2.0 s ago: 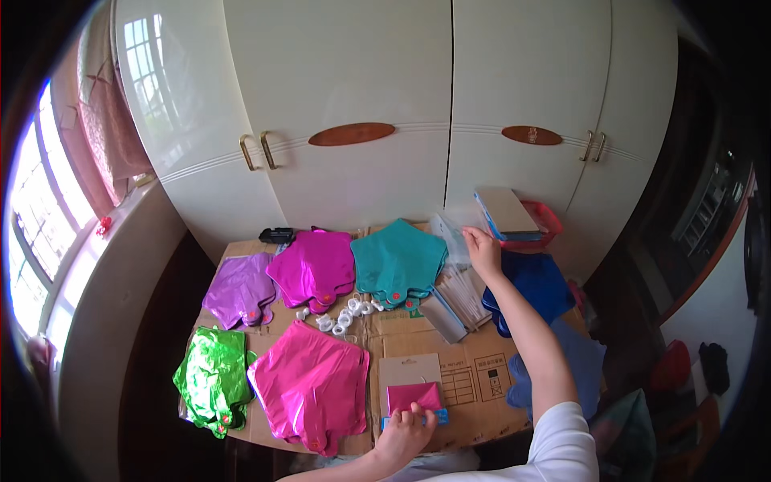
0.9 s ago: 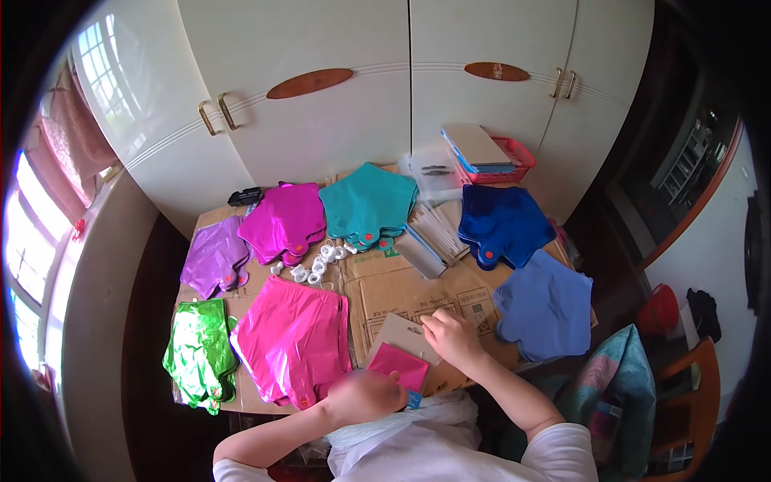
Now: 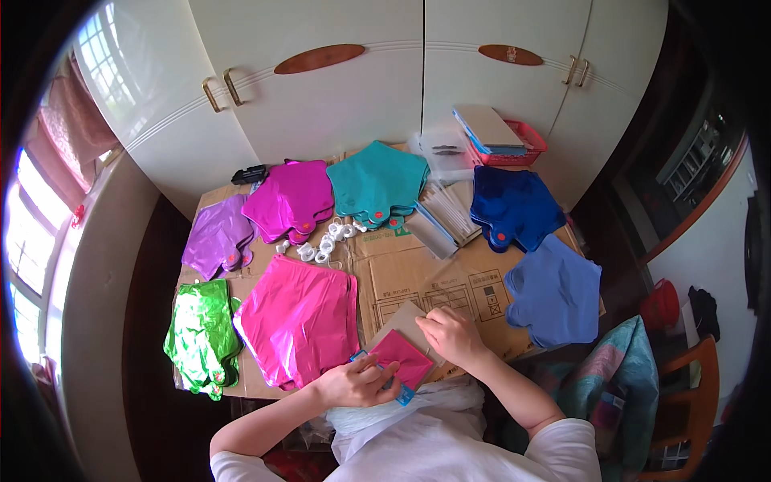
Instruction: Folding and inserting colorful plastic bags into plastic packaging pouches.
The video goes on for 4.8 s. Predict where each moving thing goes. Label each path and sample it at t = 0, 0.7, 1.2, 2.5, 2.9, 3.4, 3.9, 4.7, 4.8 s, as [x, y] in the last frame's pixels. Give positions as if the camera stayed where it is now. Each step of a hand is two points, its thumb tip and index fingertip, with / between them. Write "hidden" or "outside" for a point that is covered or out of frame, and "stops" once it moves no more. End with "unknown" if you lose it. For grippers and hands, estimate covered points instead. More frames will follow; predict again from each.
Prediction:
folded pink foil balloons on backing card: [402, 352] [410, 338] [422, 334] [402, 353] [401, 351] [408, 330] [401, 319] [389, 304] [394, 306]
clear plastic packaging pouch: [446, 293] [431, 293] [432, 282] [436, 294] [434, 287] [422, 292] [406, 286] [387, 285] [390, 291]
left hand: [381, 380]/[395, 378] [402, 375]/[411, 366] [412, 371]/[419, 363] [395, 390]/[406, 382] [395, 390]/[406, 382] [404, 368]/[413, 358] [397, 357]/[405, 344] [388, 349]/[401, 335] [389, 353]/[401, 336]
right hand: [424, 329]/[420, 322] [431, 336]/[435, 334] [445, 347]/[424, 331] [418, 333]/[420, 320] [423, 331]/[421, 324] [422, 334]/[421, 331] [427, 320]/[430, 300] [409, 332]/[401, 329] [416, 330]/[408, 330]

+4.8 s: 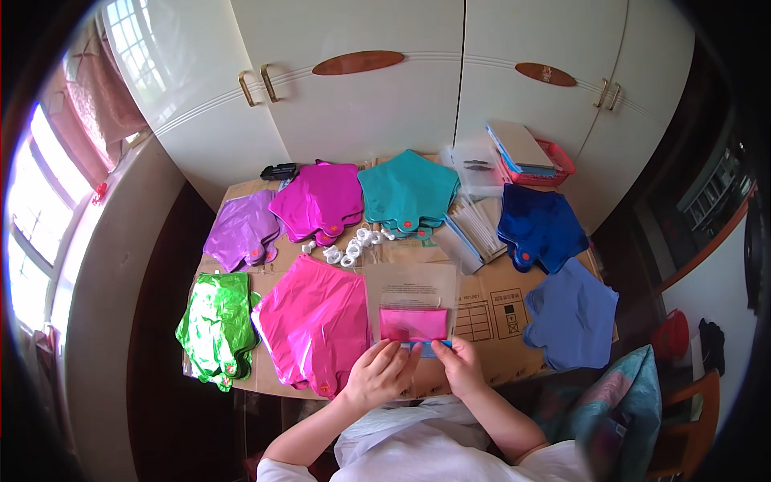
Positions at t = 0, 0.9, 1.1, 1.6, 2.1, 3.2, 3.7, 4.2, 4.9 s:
folded pink foil balloons on backing card: [414, 317] [410, 321] [408, 320] [398, 322] [399, 318] [395, 335] [397, 359] [395, 359] [432, 316]
clear plastic packaging pouch: [412, 301] [406, 301] [403, 304] [394, 305] [395, 306] [401, 327] [404, 353] [402, 351] [432, 314]
left hand: [405, 363]/[419, 347] [384, 344]/[387, 339] [383, 349]/[386, 344] [381, 350]/[385, 344] [368, 343]/[382, 342] [375, 366]/[378, 361] [369, 383]/[372, 371] [368, 382]/[369, 373] [405, 380]/[400, 354]
right hand: [433, 342]/[425, 341] [433, 342]/[430, 335] [430, 343]/[428, 335] [427, 345]/[425, 343] [429, 345]/[425, 345] [461, 324]/[455, 304] [453, 329]/[450, 328] [454, 330]/[449, 327] [450, 273]/[451, 268]

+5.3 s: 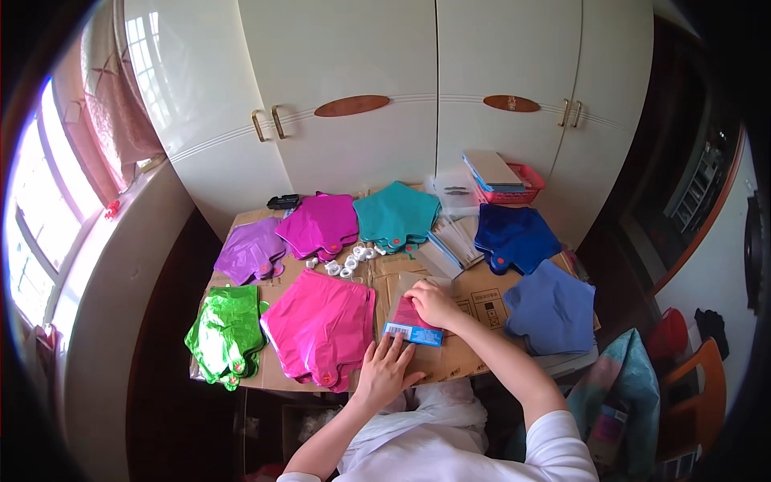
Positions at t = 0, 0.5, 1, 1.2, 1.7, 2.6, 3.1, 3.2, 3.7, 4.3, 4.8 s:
folded pink foil balloons on backing card: [418, 313] [409, 301] stops
thin white straw: hidden hidden [469, 231] [462, 221] [373, 327] [384, 347] [383, 329] [383, 330] [383, 315] stops
left hand: [422, 372]/[410, 343] [420, 367]/[412, 339] [420, 367]/[413, 336] [408, 359]/[402, 329] [369, 356]/[371, 331] [383, 371]/[383, 362] [380, 365]/[379, 358] [380, 360]/[380, 353] [395, 362]/[398, 353] [432, 364]/[430, 358] [434, 363]/[431, 358]
right hand: [412, 299]/[408, 298] [411, 294]/[409, 288] [470, 233]/[477, 233] [466, 223]/[471, 223] [406, 328]/[406, 305] [412, 335]/[402, 320] [411, 333]/[400, 312] stops

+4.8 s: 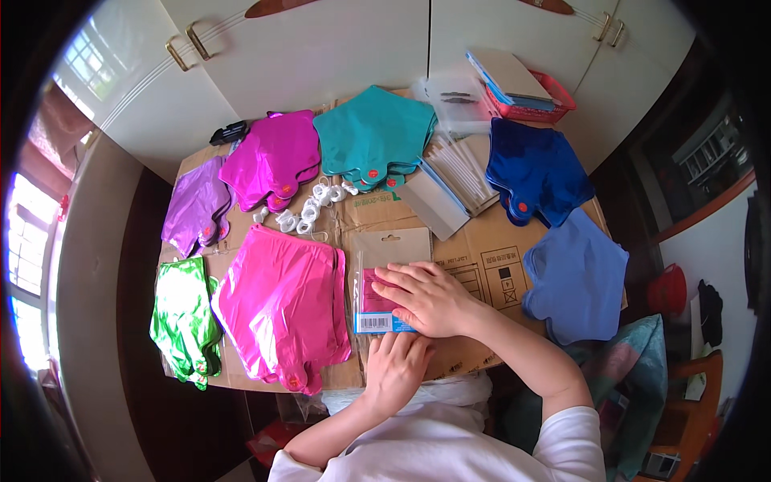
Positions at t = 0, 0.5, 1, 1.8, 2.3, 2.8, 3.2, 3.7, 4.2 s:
folded pink foil balloons on backing card: [393, 284] [393, 284] [393, 284] [395, 323] [399, 317] [405, 334] [420, 339] [635, 406] hidden
clear plastic packaging pouch: [393, 284] [393, 284] [393, 284] [395, 321] [399, 316] [405, 324] [418, 325] [633, 407] hidden
thin white straw: [361, 283] [361, 283] [361, 283] [370, 323] [371, 313] [368, 326] [379, 314] hidden hidden
left hand: [430, 350]/[426, 346] [423, 355]/[421, 349] [314, 372]/[311, 373] [371, 377]/[371, 374] [379, 358]/[362, 358] [382, 358]/[371, 359] [364, 364]/[378, 368] [365, 341]/[386, 344] [342, 424]/[351, 421]
right hand: [395, 312]/[378, 282] [394, 315]/[376, 285] [405, 338]/[385, 312] [428, 381]/[429, 358] [418, 354]/[423, 330] [414, 360]/[431, 309] [450, 358]/[432, 354] [617, 401]/[625, 377] [445, 335]/[439, 316]

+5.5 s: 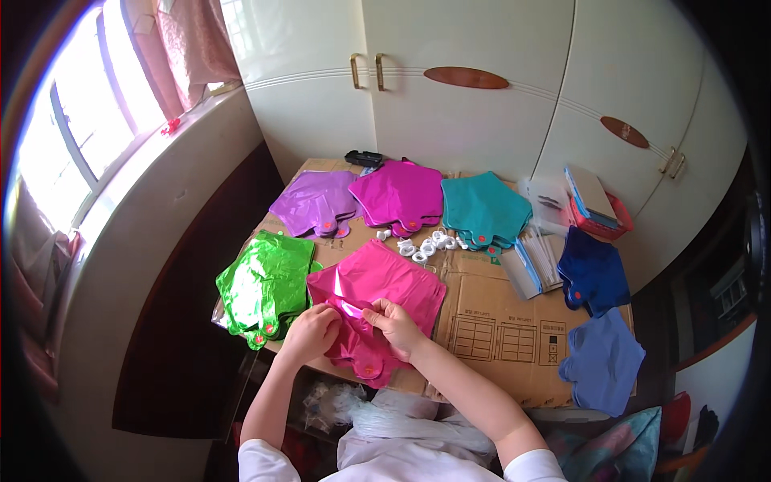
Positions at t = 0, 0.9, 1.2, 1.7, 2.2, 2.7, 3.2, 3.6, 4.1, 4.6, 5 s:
pink star foil balloon: [373, 304] [493, 335] [488, 350] [487, 339] stops
light blue star foil balloon: [604, 361] [604, 361] [604, 361] [604, 361] [604, 361] [604, 361] [607, 366] [605, 367] [655, 410] [606, 253] [590, 261]
left hand: [338, 326]/[338, 319] [422, 340]/[445, 317] [448, 366]/[470, 342] [462, 342]/[479, 313] [460, 349]/[480, 318] [526, 345]/[545, 325] [559, 356]/[589, 334] [564, 354]/[588, 347] [560, 353]/[580, 366] [557, 342]/[571, 337] [530, 272]/[535, 265]
right hand: [363, 310]/[363, 309] [444, 376]/[451, 367] [448, 390]/[462, 378] [523, 284]/[522, 287] [521, 286]/[530, 290] [571, 346]/[574, 352] [574, 347]/[581, 355] [578, 351]/[583, 360] [697, 410]/[698, 410] [573, 279]/[574, 279] [559, 274]/[562, 279]

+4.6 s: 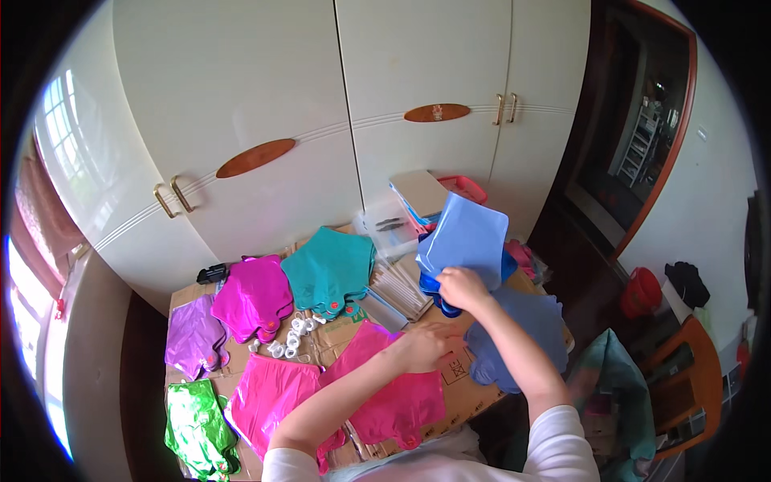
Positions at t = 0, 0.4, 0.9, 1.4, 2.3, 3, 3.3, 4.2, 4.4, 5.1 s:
light blue star foil balloon: [465, 241] [453, 256] [460, 260] [494, 261] [343, 253] [332, 261] [353, 252] [254, 284] [249, 293] [257, 285]
dark blue star foil balloon: [443, 293] [443, 293] [463, 272] [463, 257] [338, 253] [325, 263] [346, 252] [246, 288] [243, 296] [250, 288]
teal star foil balloon: [328, 270] [328, 270] [328, 270] [328, 270] [328, 270] [326, 266] [331, 269] [242, 286] [241, 294] [248, 288]
magenta star foil balloon: [253, 296] [253, 296] [253, 296] [253, 296] [253, 296] [253, 296] [253, 296] [253, 296] [253, 296] [250, 316]
left hand: [453, 356]/[464, 344] [394, 308]/[396, 297] [419, 297]/[421, 273] [430, 302]/[444, 288] [286, 311]/[282, 301] [309, 310]/[302, 295] [323, 306]/[320, 294] [239, 341]/[237, 337] [243, 346]/[241, 341] [251, 337]/[244, 324]
right hand: [443, 285]/[444, 284] [428, 287]/[434, 288] [432, 281]/[438, 279] [483, 251]/[479, 250] [317, 290]/[320, 289] [313, 294]/[317, 291] [325, 267]/[329, 263] [258, 329]/[261, 324] [257, 331]/[260, 327] [253, 317]/[261, 313]

